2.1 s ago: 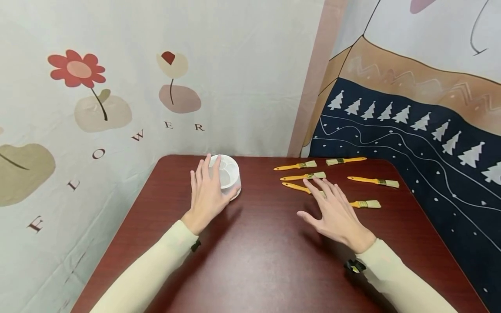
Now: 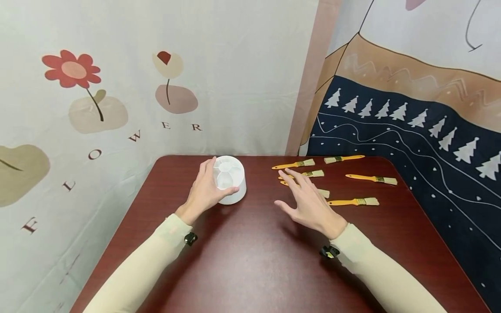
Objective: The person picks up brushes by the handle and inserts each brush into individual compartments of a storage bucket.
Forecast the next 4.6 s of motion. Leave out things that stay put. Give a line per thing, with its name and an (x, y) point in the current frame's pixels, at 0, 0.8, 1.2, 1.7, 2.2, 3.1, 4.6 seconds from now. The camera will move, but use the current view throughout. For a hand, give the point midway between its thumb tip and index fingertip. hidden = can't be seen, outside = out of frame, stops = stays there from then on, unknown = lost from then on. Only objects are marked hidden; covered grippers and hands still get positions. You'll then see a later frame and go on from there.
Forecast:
white round compartment bucket: (229, 180) (237, 183) (241, 185) (247, 188) (252, 192) (260, 197) (264, 199)
left hand: (219, 172) (227, 177) (231, 179) (236, 182) (241, 186) (251, 193) (255, 195)
right hand: (270, 188) (260, 184) (253, 184) (250, 187) (253, 192) (264, 197) (275, 193)

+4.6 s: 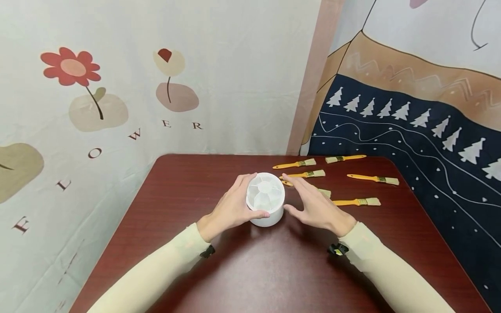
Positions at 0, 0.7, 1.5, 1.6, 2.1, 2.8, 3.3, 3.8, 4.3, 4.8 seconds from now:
right hand: (276, 193) (300, 186) (307, 188) (307, 188) (307, 191) (307, 191) (308, 190) (306, 184) (306, 180) (307, 176)

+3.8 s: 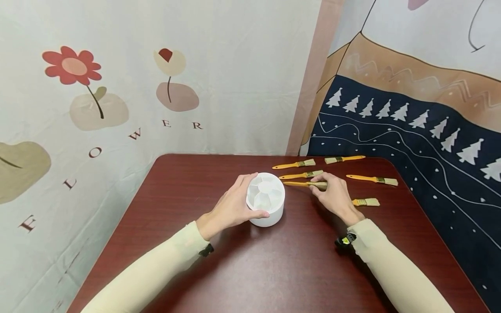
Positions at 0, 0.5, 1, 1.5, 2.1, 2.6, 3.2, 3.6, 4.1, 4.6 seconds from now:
yellow-handled paintbrush: (307, 184) (308, 181) (307, 178) (306, 178) (304, 178) (301, 177) (293, 177) (284, 180) (276, 184) (271, 188)
right hand: (306, 185) (306, 180) (306, 175) (305, 174) (303, 176) (300, 178) (292, 179) (283, 182) (274, 186) (268, 191)

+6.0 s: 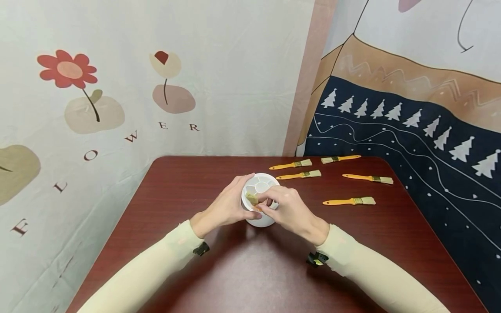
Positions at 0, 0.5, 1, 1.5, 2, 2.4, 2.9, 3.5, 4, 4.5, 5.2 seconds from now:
yellow-handled paintbrush: (255, 204) (249, 204) (245, 197) stops
right hand: (249, 206) (248, 208) (258, 203) (270, 197) (281, 193) (289, 191) (300, 191) (310, 192) (318, 192) (328, 193) (343, 200)

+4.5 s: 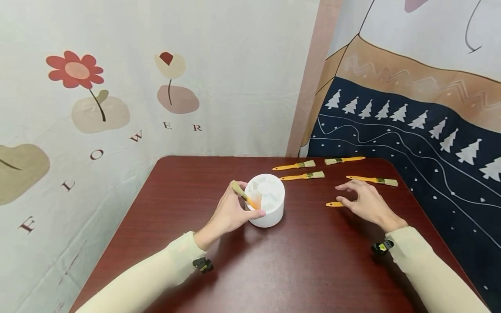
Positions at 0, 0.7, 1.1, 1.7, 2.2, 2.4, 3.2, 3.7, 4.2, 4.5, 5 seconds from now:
yellow-handled paintbrush: (341, 204) (354, 204) (355, 205) (348, 204) (341, 199) (341, 198) (348, 197) hidden (304, 189) (303, 189) (288, 187)
right hand: (331, 194) (346, 201) (351, 203) (351, 207) (343, 200) (341, 197) (339, 179) (327, 176) (315, 174) (304, 176) (285, 180)

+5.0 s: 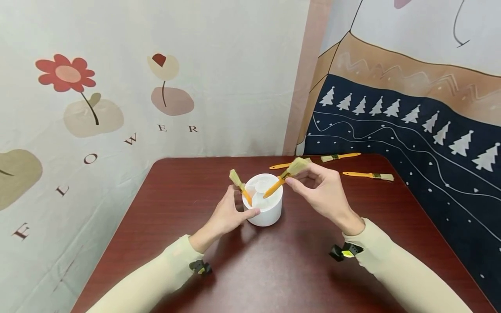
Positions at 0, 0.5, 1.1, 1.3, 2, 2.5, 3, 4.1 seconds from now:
yellow-handled paintbrush: (285, 178) (269, 186) (259, 196) (258, 198) (256, 201) (252, 202) (251, 203) (246, 199)
right hand: (282, 178) (267, 189) (256, 197) (254, 200) (252, 202) (248, 205) (248, 207) (271, 195)

